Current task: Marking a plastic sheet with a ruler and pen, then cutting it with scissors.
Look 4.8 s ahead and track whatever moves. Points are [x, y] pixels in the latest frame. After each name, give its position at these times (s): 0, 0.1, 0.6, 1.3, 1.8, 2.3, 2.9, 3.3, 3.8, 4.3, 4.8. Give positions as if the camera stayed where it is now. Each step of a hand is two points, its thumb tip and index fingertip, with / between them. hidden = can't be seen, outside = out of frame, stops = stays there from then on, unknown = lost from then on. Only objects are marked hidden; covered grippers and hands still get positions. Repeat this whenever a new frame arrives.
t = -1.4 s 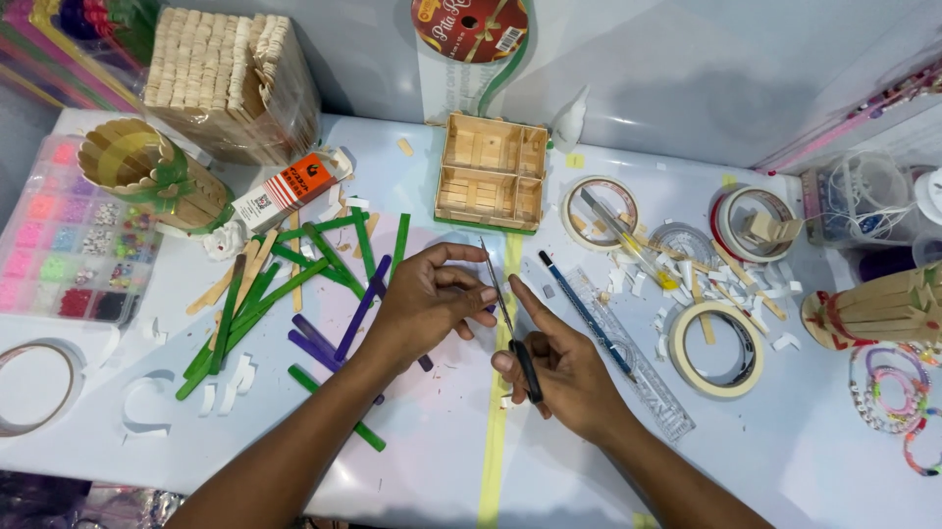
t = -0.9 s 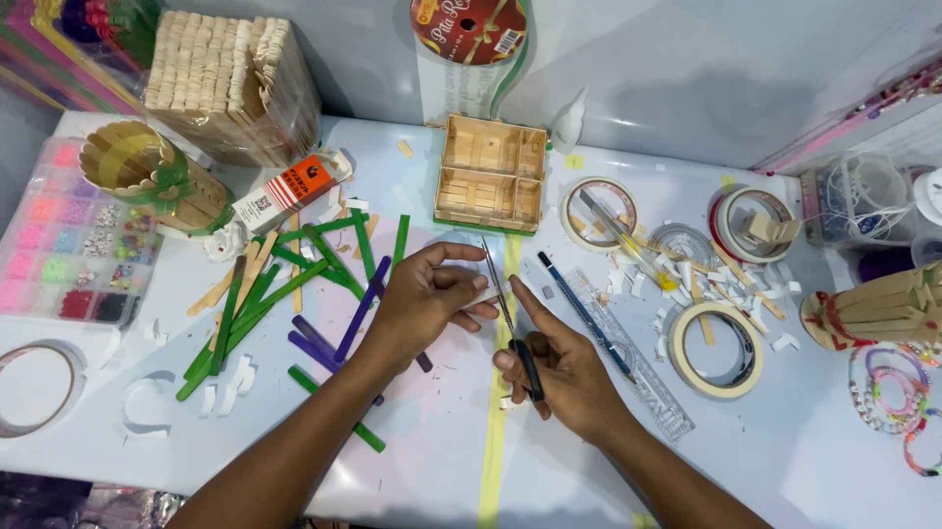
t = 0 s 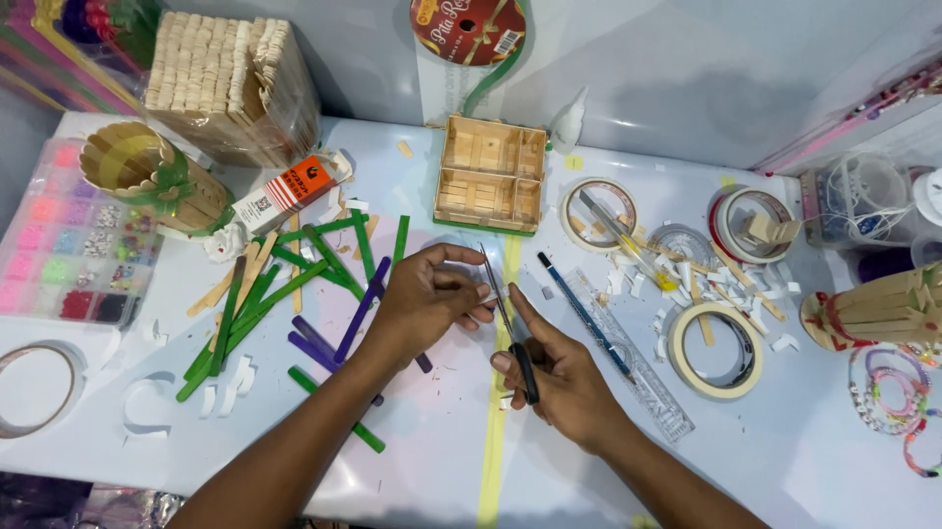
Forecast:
left hand: [492, 292]/[487, 266] [491, 291]/[487, 267] [482, 278]/[482, 272] [487, 287]/[483, 278] [491, 293]/[491, 285] [493, 294]/[491, 287] [494, 294]/[491, 286] [493, 290]/[489, 286] [487, 292]/[489, 282] [486, 288]/[488, 278] [493, 299]/[491, 287]

